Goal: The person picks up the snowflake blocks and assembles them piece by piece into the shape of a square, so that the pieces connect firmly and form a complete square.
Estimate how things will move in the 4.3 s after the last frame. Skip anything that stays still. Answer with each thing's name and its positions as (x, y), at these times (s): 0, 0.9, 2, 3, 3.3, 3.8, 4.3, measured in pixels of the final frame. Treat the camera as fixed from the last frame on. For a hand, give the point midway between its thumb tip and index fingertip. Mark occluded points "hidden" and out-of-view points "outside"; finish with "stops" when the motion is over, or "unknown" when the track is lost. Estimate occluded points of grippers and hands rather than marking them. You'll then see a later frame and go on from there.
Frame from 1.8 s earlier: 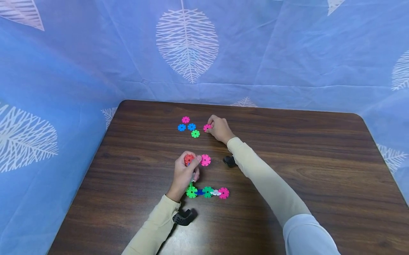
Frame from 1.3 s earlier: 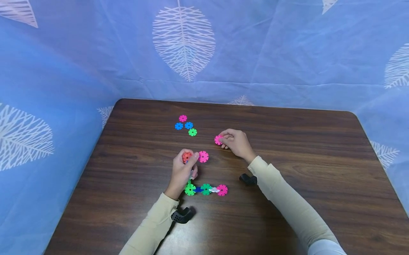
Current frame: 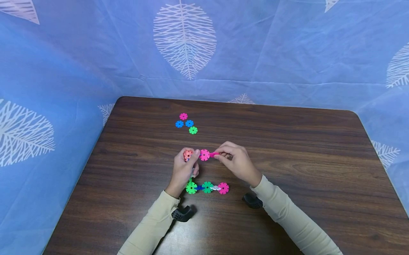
light green snowflake block: (193, 130) (193, 130) (193, 130) (193, 129) (201, 126) (215, 134) (222, 149)
right hand: (219, 156) (218, 159) (213, 137) (198, 129) (204, 127) (219, 134) (227, 146)

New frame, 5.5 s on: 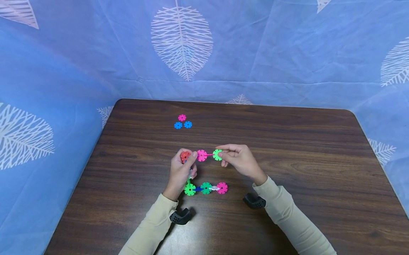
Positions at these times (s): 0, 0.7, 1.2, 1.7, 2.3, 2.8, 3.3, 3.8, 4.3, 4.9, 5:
multicolored snowflake block assembly: (190, 174) (193, 175) (190, 173) (189, 169) (191, 165) (204, 173) (208, 180) stops
pink snowflake block: (210, 155) (211, 156) (207, 152) (203, 145) (200, 140) (202, 146) (199, 155) (194, 160) hidden hidden hidden
light green snowflake block: (217, 154) (218, 155) (215, 151) (210, 142) (205, 135) (205, 140) (201, 147) (193, 151) (192, 151) stops
left hand: (199, 155) (202, 156) (198, 153) (193, 148) (188, 148) (196, 158) (201, 158) (201, 157) stops
right hand: (223, 152) (222, 152) (225, 152) (216, 174) (220, 166) (227, 160) (229, 162) (228, 163) (229, 160) (230, 155) (231, 152)

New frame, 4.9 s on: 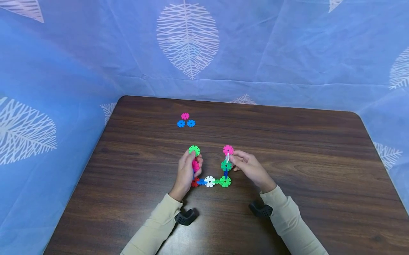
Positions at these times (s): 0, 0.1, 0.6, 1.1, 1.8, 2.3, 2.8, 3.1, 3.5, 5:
multicolored snowflake block assembly: (210, 182) (210, 182) (202, 185) (201, 190) (203, 190) (205, 187) (209, 188) stops
light green snowflake block: (194, 151) (193, 151) (185, 151) (186, 153) (187, 153) (188, 152) (194, 153) (195, 153) (196, 154) (195, 157)
blue snowflake block: (191, 123) (191, 123) (191, 123) (191, 123) (195, 125) (223, 129) (220, 143) (211, 151) (206, 155) (202, 159)
left hand: (202, 154) (201, 155) (194, 155) (194, 156) (196, 156) (196, 156) (199, 157) (200, 156) (201, 157) (202, 161)
right hand: (233, 155) (234, 152) (223, 133) (200, 122) (203, 124) (229, 128) (229, 144) (218, 154) (213, 158) (210, 160)

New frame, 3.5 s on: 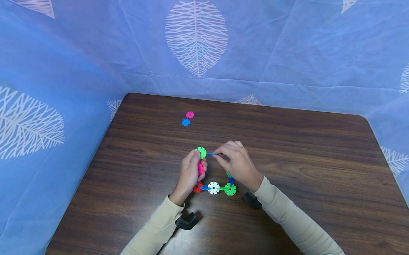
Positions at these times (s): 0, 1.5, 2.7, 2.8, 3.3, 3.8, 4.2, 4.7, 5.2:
multicolored snowflake block assembly: (213, 188) (213, 190) (205, 191) (203, 192) (201, 197) (196, 200) (197, 198) (201, 192) (207, 191)
light green snowflake block: (201, 153) (200, 156) (188, 161) (186, 161) (182, 163) (178, 165) (179, 163) (182, 159) (187, 158)
blue snowflake block: (212, 154) (207, 158) (198, 162) (197, 162) (193, 163) (188, 165) (188, 164) (191, 160) (199, 159)
blue snowflake block: (186, 122) (186, 122) (186, 122) (186, 122) (186, 122) (185, 122) (187, 125) (206, 133) (225, 149)
left hand: (206, 156) (207, 161) (204, 162) (201, 162) (197, 164) (194, 165) (193, 164) (195, 160) (203, 159)
right hand: (218, 157) (215, 160) (214, 149) (218, 134) (202, 124) (189, 121) (192, 125) (210, 129) (231, 147)

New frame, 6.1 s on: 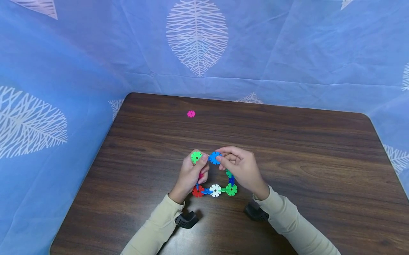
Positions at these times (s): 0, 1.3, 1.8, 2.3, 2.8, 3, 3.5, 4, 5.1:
multicolored snowflake block assembly: (215, 191) (216, 191) (212, 193) (207, 194) (202, 194) (199, 195) (201, 194) (208, 192) (215, 186)
light green snowflake block: (196, 157) (197, 161) (195, 161) (189, 161) (183, 161) (180, 162) (183, 162) (190, 159) (196, 155)
blue snowflake block: (215, 158) (215, 161) (212, 161) (205, 161) (198, 159) (195, 160) (199, 160) (209, 158) (215, 153)
pink snowflake block: (191, 113) (191, 113) (191, 113) (191, 113) (191, 114) (191, 113) (192, 115) (216, 121) (226, 153)
left hand: (212, 158) (213, 160) (213, 161) (207, 162) (201, 163) (197, 163) (199, 161) (207, 159) (212, 157)
right hand: (222, 157) (221, 159) (231, 135) (215, 122) (197, 113) (195, 114) (198, 114) (220, 119) (231, 155)

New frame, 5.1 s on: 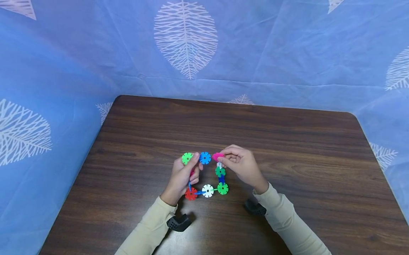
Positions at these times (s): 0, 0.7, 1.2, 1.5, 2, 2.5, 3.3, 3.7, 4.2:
right hand: (223, 158) (220, 161) (218, 163) (218, 161) (238, 152) (231, 154) stops

